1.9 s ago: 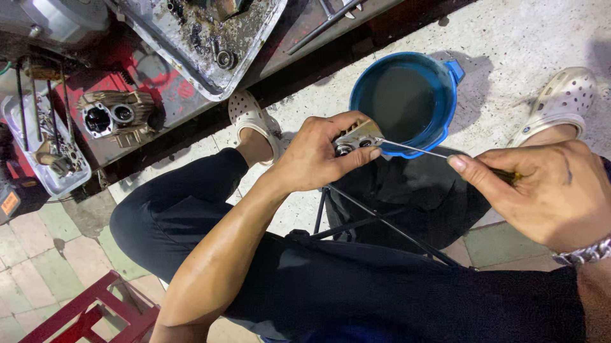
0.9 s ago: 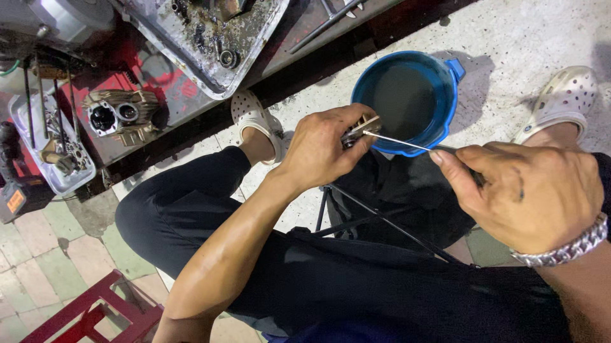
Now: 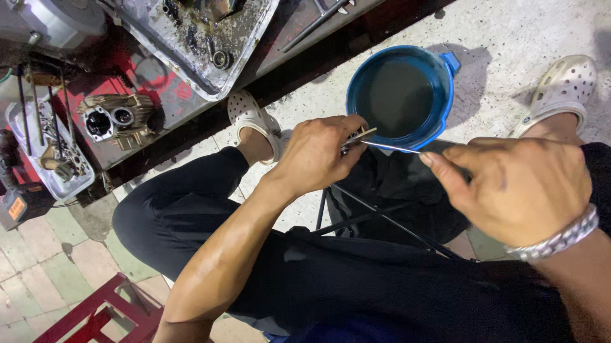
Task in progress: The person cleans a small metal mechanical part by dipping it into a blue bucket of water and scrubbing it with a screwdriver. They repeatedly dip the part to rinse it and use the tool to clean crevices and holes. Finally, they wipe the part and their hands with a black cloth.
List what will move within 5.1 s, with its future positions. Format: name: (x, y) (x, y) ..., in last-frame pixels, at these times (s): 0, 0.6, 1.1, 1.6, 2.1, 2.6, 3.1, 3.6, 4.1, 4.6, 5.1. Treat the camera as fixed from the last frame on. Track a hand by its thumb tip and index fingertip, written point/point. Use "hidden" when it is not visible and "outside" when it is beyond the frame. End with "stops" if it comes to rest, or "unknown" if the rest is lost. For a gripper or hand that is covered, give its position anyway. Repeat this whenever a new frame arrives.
small finned metal engine cover: (357, 138) (356, 129) (361, 125) (388, 102) (387, 106) (387, 106) (388, 112) (389, 104) (391, 130) (392, 111) (393, 117)
yellow-handled screwdriver: (426, 154) (428, 148) (438, 141) (466, 130) (469, 138) (457, 134) (456, 140) (451, 131) (459, 156) (459, 144) (465, 142)
left hand: (363, 148)/(364, 132) (375, 146)/(371, 128) (373, 140)/(367, 121) (385, 113)/(384, 108) (391, 120)/(390, 113) (393, 122)/(394, 107) (393, 130)/(393, 117) (396, 120)/(396, 113) (389, 145)/(396, 124) (399, 130)/(398, 117) (397, 135)/(397, 117)
right hand: (433, 167)/(455, 157) (434, 161)/(453, 160) (438, 152)/(468, 149) (474, 133)/(478, 139) (479, 152)/(478, 149) (463, 142)/(468, 138) (463, 148)/(470, 144) (459, 141)/(464, 138) (477, 168)/(480, 166) (471, 155)/(472, 150) (472, 149)/(476, 143)

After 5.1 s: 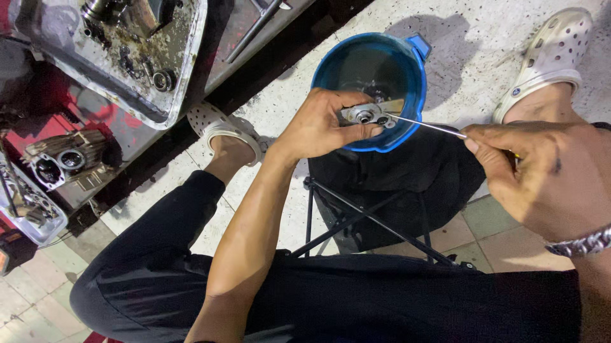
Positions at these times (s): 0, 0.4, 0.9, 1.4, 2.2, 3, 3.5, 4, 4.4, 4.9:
small finned metal engine cover: (371, 114) (369, 112) (365, 118) (368, 118) (368, 123) (364, 107) (360, 93) (348, 102) (347, 101) (350, 110)
yellow-handled screwdriver: (460, 134) (470, 140) (480, 144) (476, 140) (473, 142) (468, 131) (456, 119) (447, 123) (441, 124) (449, 119)
left hand: (379, 136)/(376, 112) (378, 135)/(374, 114) (370, 142)/(372, 126) (373, 140)/(373, 130) (369, 145)/(372, 134) (372, 127)/(370, 119) (360, 105)/(355, 98) (356, 115)/(356, 110) (358, 120)/(357, 106) (358, 125)/(354, 104)
right hand: (470, 143)/(474, 133) (483, 151)/(481, 138) (490, 153)/(488, 150) (487, 142)/(484, 131) (486, 146)/(484, 135) (478, 140)/(477, 130) (471, 133)/(472, 133) (461, 137)/(462, 135) (449, 133)/(453, 130) (468, 123)/(465, 120)

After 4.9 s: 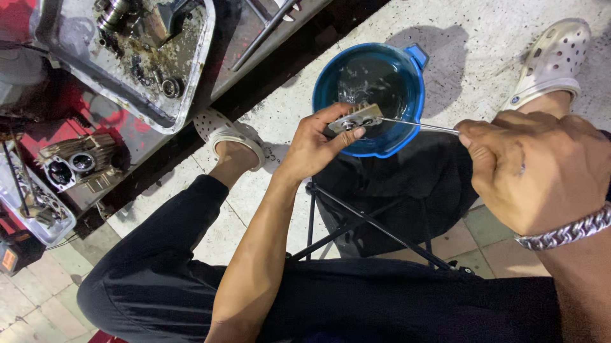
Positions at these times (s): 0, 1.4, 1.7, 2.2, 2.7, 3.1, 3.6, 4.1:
small finned metal engine cover: (355, 120) (345, 103) (344, 105) (353, 107) (351, 109) (350, 108) (345, 107) (343, 109)
yellow-handled screwdriver: (453, 131) (402, 164) (395, 160) (393, 158) (399, 163) (395, 165) (391, 167) (394, 163)
left hand: (362, 135)/(359, 115) (318, 81)/(352, 63) (318, 83)/(352, 64) (331, 83)/(369, 73) (330, 84)/(371, 71) (325, 86)/(359, 67) (317, 87)/(348, 67) (313, 90)/(342, 76)
right hand: (471, 136)/(468, 133) (416, 184)/(405, 157) (422, 186)/(398, 154) (418, 185)/(400, 156) (423, 187)/(406, 163) (421, 191)/(399, 164) (408, 188)/(396, 163) (419, 188)/(397, 163)

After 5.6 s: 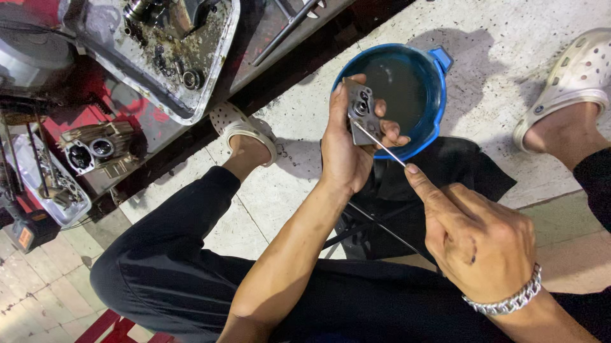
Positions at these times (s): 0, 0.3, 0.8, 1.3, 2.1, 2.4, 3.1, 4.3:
small finned metal engine cover: (363, 111) (348, 109) (351, 110) (353, 104) (329, 100) (327, 98) (330, 97) (342, 101)
yellow-handled screwdriver: (407, 168) (408, 174) (403, 172) (416, 172) (400, 171) (410, 175) (407, 181) (413, 186)
left hand: (336, 88)/(365, 78) (330, 90)/(338, 68) (329, 88)/(355, 74) (328, 79)/(359, 65) (302, 78)/(329, 62) (298, 74)/(335, 61) (303, 71)/(343, 56) (320, 73)/(364, 61)
right hand: (437, 206)/(411, 166) (437, 216)/(413, 174) (430, 202)/(405, 170) (436, 194)/(422, 171) (426, 194)/(403, 170) (428, 191)/(414, 174) (423, 200)/(416, 177) (432, 210)/(427, 186)

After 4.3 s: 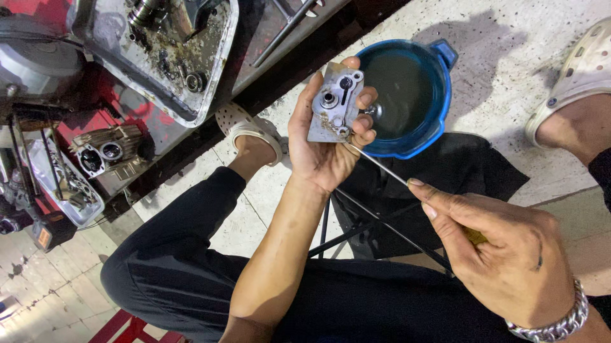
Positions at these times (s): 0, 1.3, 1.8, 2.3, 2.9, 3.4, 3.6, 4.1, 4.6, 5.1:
small finned metal engine cover: (335, 103) (342, 104) (346, 105) (341, 105) (347, 105) (347, 105) (351, 106) (348, 104) (383, 85) (394, 75)
yellow-handled screwdriver: (411, 186) (422, 188) (414, 186) (419, 185) (407, 182) (411, 183) (411, 181) (411, 181) (449, 152) (468, 152)
left hand: (312, 76)/(355, 61) (322, 73)/(367, 65) (329, 74)/(373, 67) (324, 74)/(367, 67) (321, 82)/(350, 61) (322, 77)/(364, 66) (325, 78)/(368, 62) (322, 74)/(365, 64) (397, 94)/(391, 75) (396, 93)/(390, 66)
right hand: (431, 210)/(425, 185) (442, 212)/(432, 189) (439, 209)/(426, 185) (439, 206)/(432, 186) (426, 203)/(412, 175) (431, 206)/(419, 176) (429, 203)/(420, 174) (431, 202)/(420, 177) (450, 160)/(446, 143) (463, 146)/(459, 127)

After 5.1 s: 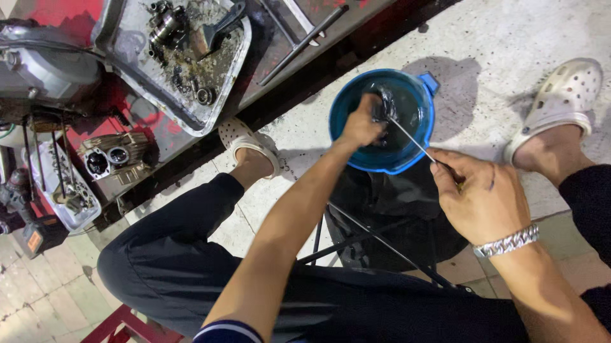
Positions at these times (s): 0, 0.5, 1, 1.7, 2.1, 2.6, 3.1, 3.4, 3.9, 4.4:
small finned metal engine cover: (380, 111) (359, 131) (361, 130) (358, 132) (371, 131) (357, 119) (392, 127) (402, 141) (384, 148) (388, 145)
yellow-handled screwdriver: (430, 157) (428, 160) (420, 140) (419, 144) (416, 139) (276, 11) outside stops
left hand: (382, 126)/(377, 103) (367, 157)/(369, 95) (362, 152)/(372, 91) (363, 134)/(375, 101) (362, 137)/(363, 106) (362, 133)/(357, 122) (378, 145)/(394, 112) (376, 160)/(384, 138) (362, 151)/(368, 153) (359, 153)/(371, 144)
right hand: (434, 167)/(431, 152) (437, 164)/(436, 149) (434, 156)/(434, 143) (434, 162)/(435, 150) (439, 151)/(436, 136) (318, 33)/outside (403, 130)/(395, 108) (415, 148)/(405, 112) (398, 154)/(390, 111) (399, 151)/(388, 112)

